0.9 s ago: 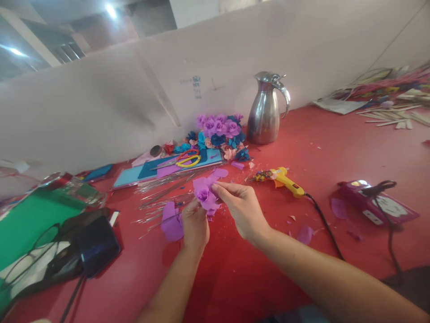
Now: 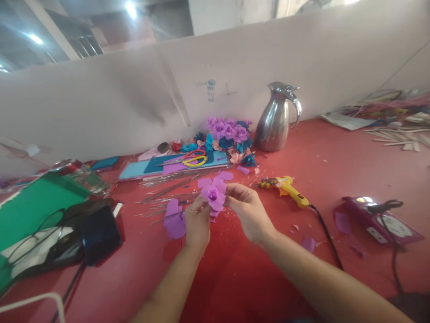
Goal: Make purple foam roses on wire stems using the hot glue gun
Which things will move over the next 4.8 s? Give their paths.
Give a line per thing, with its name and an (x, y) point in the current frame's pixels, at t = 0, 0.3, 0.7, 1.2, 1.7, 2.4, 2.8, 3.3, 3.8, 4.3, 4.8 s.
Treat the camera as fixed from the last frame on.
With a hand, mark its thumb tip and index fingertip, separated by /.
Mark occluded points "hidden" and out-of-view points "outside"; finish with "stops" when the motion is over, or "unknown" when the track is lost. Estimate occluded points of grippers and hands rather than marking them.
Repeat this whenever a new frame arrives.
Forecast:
purple foam rose on wire stem: (213, 195) (213, 193) (217, 189) (219, 192) (219, 192) (208, 198) (212, 196) (214, 192) (215, 187) (220, 187) (221, 187)
right hand: (218, 198)/(217, 192) (214, 201)/(214, 195) (216, 202)/(215, 195) (218, 203)/(218, 195) (217, 203)/(218, 195) (221, 196)/(220, 197) (223, 198)/(224, 201) (224, 199)/(224, 201) (214, 203)/(215, 198) (216, 200)/(217, 200) (219, 198)/(220, 202)

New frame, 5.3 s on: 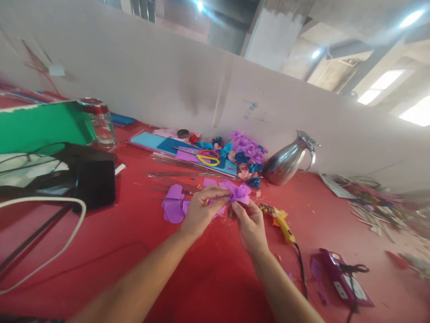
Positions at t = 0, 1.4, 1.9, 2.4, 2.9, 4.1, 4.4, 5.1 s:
purple foam rose on wire stem: (239, 193) (237, 193) (233, 199) (230, 203) (229, 201) (232, 187) (232, 185) (226, 183)
left hand: (230, 199)/(233, 196) (233, 201)/(236, 200) (230, 204)/(227, 198) (227, 206)/(226, 201) (224, 201)/(223, 197) (232, 200)/(226, 200) (233, 198)/(227, 203) (225, 195)/(221, 195)
right hand: (233, 203)/(230, 206) (232, 205)/(232, 210) (230, 209)/(230, 211) (248, 196)/(240, 207) (254, 194)/(245, 198) (229, 201)/(227, 196) (229, 201)/(226, 196) (276, 218)/(281, 218)

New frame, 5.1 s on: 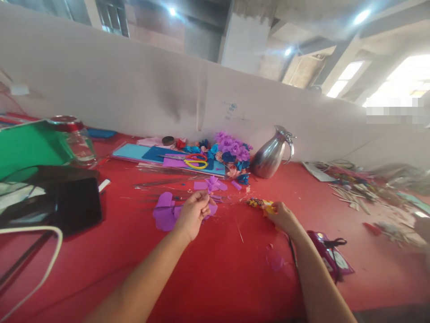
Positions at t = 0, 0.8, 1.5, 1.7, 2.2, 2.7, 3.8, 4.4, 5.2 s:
yellow hot glue gun: (268, 208) (256, 185) (242, 198) (242, 198) (244, 198) (242, 199) (244, 199) (245, 198) (240, 200)
right hand: (266, 211)/(271, 210) (249, 197)/(250, 192) (238, 209)/(239, 206) (238, 210)/(240, 208) (240, 210)/(243, 208) (239, 211)/(241, 209) (239, 211)/(241, 209) (239, 209)/(241, 205) (236, 212)/(237, 207)

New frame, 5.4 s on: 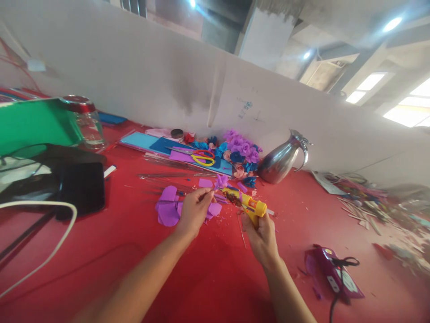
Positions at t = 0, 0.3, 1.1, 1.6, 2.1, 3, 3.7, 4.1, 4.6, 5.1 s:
purple foam rose on wire stem: (221, 182) (222, 181) (222, 180) (221, 181) (222, 181) (217, 179) (213, 173) (216, 175) (218, 179) (224, 183)
yellow hot glue gun: (249, 203) (251, 202) (250, 203) (250, 204) (250, 205) hidden (282, 211) stops
purple foam petal: hidden hidden hidden hidden hidden hidden hidden hidden (222, 201) (230, 197)
left hand: (214, 192)/(214, 202) (216, 191)/(216, 197) (217, 191)/(219, 193) (216, 191)/(219, 194) (217, 192)/(219, 196) (215, 187)/(214, 188) (213, 185)/(209, 183) (215, 186)/(212, 186) (218, 189)/(215, 190) (224, 194)/(219, 193)

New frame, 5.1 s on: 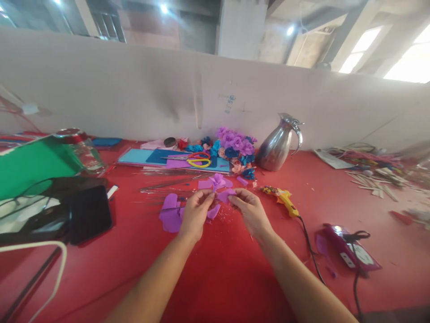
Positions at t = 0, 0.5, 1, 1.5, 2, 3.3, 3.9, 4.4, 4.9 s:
purple foam petal: (226, 195) (220, 198) (219, 195) (220, 192) (215, 196) (212, 194) stops
left hand: (218, 194)/(215, 193) (222, 197)/(221, 199) (224, 201)/(225, 198) (221, 195)/(219, 200) (221, 200)/(217, 196) (218, 197)/(217, 194) (211, 196)/(205, 188) (207, 194)/(206, 192) (206, 195)/(207, 194)
right hand: (229, 197)/(228, 196) (223, 199)/(224, 198) (229, 197)/(227, 198) (232, 197)/(229, 200) (218, 204)/(216, 203) stops

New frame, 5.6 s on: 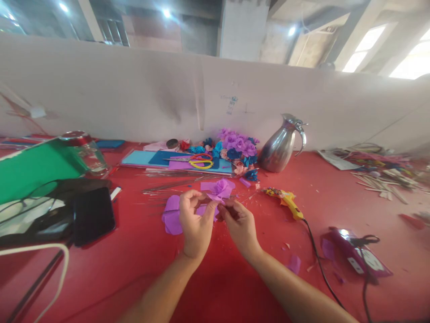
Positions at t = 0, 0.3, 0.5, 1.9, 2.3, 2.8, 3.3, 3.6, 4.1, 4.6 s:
purple foam rose on wire stem: (222, 189) (223, 189) (223, 189) (217, 193) (222, 188) (224, 194) (227, 198) (240, 212) (244, 220) (222, 190)
left hand: (216, 200)/(203, 195) (218, 202)/(217, 201) (217, 201)/(215, 200) (224, 201)/(210, 188) (225, 202)/(225, 200) (224, 201)/(224, 198) unknown
right hand: (221, 207)/(218, 207) (221, 208)/(219, 207) (219, 209)/(218, 208) (218, 212)/(216, 214) (223, 206)/(220, 204) (223, 208)/(220, 206) (237, 200)/(233, 200) (249, 189)/(240, 203) (244, 199)/(241, 207) (232, 201)/(229, 197)

